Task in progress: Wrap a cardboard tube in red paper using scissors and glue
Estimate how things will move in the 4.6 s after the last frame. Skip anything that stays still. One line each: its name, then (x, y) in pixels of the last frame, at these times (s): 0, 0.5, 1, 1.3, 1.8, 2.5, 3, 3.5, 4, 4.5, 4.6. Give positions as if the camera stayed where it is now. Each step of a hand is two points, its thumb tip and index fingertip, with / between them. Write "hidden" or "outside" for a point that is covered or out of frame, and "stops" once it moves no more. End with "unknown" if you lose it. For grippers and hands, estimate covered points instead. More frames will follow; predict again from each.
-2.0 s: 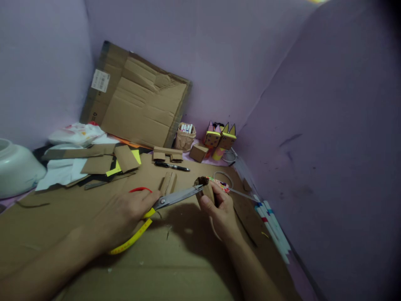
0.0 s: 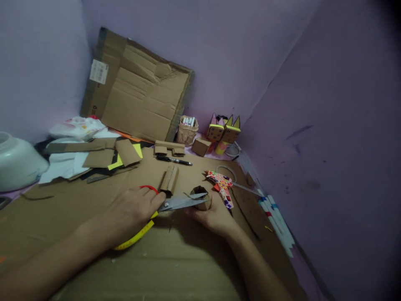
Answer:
red and yellow handled scissors: (163, 206) (162, 206) (157, 191) (158, 192) (159, 195) (157, 198) (158, 200) (160, 203) (161, 205) stops
short cardboard tube: (200, 199) (202, 198) (211, 185) (204, 187) (201, 186) (201, 187) (202, 186) (207, 193) (206, 194) (207, 189) (209, 188)
thin curled cardboard trimming: hidden hidden hidden hidden (186, 175) (184, 177) (182, 178) (185, 183) stops
left hand: (149, 204)/(161, 202) (146, 205)/(159, 205) (148, 194)/(157, 192) (145, 196)/(158, 191) (143, 195)/(157, 189) (145, 201)/(155, 202) unknown
right hand: (184, 212)/(193, 210) (192, 209)/(195, 206) (195, 191)/(203, 187) (201, 188)/(196, 178) (194, 193)/(191, 182) (195, 193)/(193, 180) (195, 192)/(194, 179) (190, 207)/(202, 202) (192, 207)/(197, 203) (194, 198)/(199, 195) (194, 195)/(200, 192)

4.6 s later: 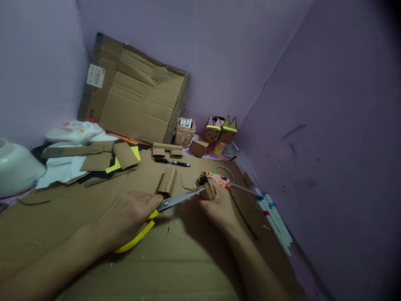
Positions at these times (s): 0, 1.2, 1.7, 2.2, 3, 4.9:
red and yellow handled scissors: (162, 206) (163, 205) (163, 206) (163, 208) hidden (126, 172)
short cardboard tube: (206, 188) (206, 187) (203, 189) (202, 197) (203, 194) (206, 186)
thin curled cardboard trimming: (185, 185) (189, 179) (185, 179) (196, 183) (185, 185) (161, 209)
left hand: (148, 209)/(156, 210) (150, 212)/(165, 205) unknown
right hand: (192, 195)/(198, 193) (196, 195)/(200, 192) (192, 197)/(197, 192) (194, 207)/(194, 203) (196, 202)/(195, 195) (199, 184)/(203, 180)

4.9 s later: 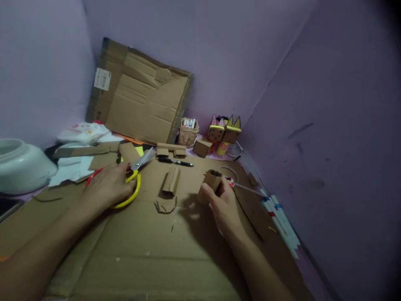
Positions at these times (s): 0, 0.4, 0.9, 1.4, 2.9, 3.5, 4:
short cardboard tube: (210, 186) (212, 183) (204, 185) (200, 184) (196, 190) (186, 185) (181, 189)
short cardboard tube: (171, 181) (171, 181) (171, 181) (176, 175) (181, 183) (174, 182) (167, 187)
left hand: (133, 175)/(130, 171) (170, 207)/(172, 205) unknown
right hand: (202, 184)/(206, 179) (206, 183)/(211, 179) (199, 188)/(202, 179) (195, 187)/(197, 176) (194, 184)/(188, 184) (192, 190)/(190, 178) (191, 197)/(189, 177)

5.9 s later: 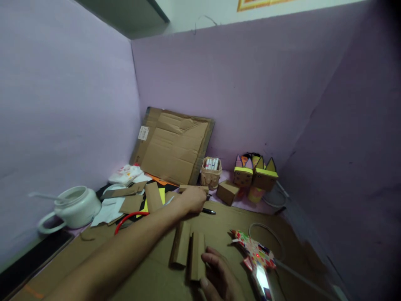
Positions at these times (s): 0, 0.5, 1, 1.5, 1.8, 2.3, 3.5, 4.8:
long cardboard tube: (194, 188) (194, 188) (194, 191) (183, 185) (177, 206) (181, 211) (183, 217) (184, 217)
small folded cardboard scraps: (199, 197) (141, 171) (131, 187) stops
left hand: (205, 205)/(204, 197) (151, 181)/(149, 175) (187, 192)/(187, 186) (177, 198)/(178, 192) (168, 221)/(174, 212) (171, 222)/(173, 209) (170, 231)/(173, 211) (170, 233)/(174, 213)
right hand: (204, 275)/(202, 261) (202, 275)/(202, 260) (203, 275)/(203, 253) (187, 285)/(191, 244) (180, 267)/(176, 236) (192, 250)/(195, 217) (223, 201)/(224, 195) (221, 189)/(223, 186)

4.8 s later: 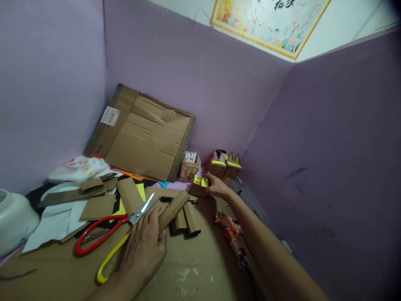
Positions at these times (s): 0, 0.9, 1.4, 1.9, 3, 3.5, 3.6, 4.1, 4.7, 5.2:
short cardboard tube: (192, 218) (192, 218) (194, 219) (193, 221) (194, 226) stops
long cardboard tube: (172, 211) (169, 209) (156, 206) (151, 211) stops
large flattened cardboard box: (143, 134) (143, 134) (143, 134) (143, 134) (143, 134) (143, 134) (143, 134) (144, 138) (142, 133) (154, 114)
left hand: (160, 229)/(159, 208) (163, 223)/(157, 203) (160, 216)/(151, 206) (153, 208)/(147, 205) (145, 211)/(150, 204) (145, 211)/(150, 204) (145, 211)/(150, 204) (145, 210)/(150, 204) (144, 210)/(150, 205) (118, 184)/(121, 182)
right hand: (201, 181)/(201, 178) (197, 217)/(201, 206) (187, 228)/(196, 224) (202, 219)/(202, 229) unknown

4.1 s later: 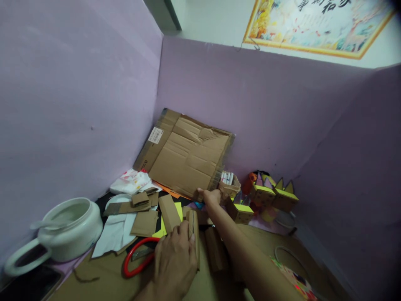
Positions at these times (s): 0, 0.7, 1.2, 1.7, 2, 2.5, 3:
large flattened cardboard box: (185, 156) (186, 152) (199, 135) (206, 124) (206, 118) (206, 115) (205, 114)
left hand: (188, 235)/(190, 228) (187, 235)/(190, 228) (164, 202)/(165, 199) (180, 189)/(177, 186) (197, 187)/(196, 182) (208, 171)/(209, 166) (195, 168)/(195, 163)
right hand: (207, 185)/(210, 185) (199, 182)/(204, 177) (206, 169)/(210, 164) (212, 159)/(217, 154) (215, 154)/(219, 149) (216, 150)/(219, 146) (213, 150)/(217, 146)

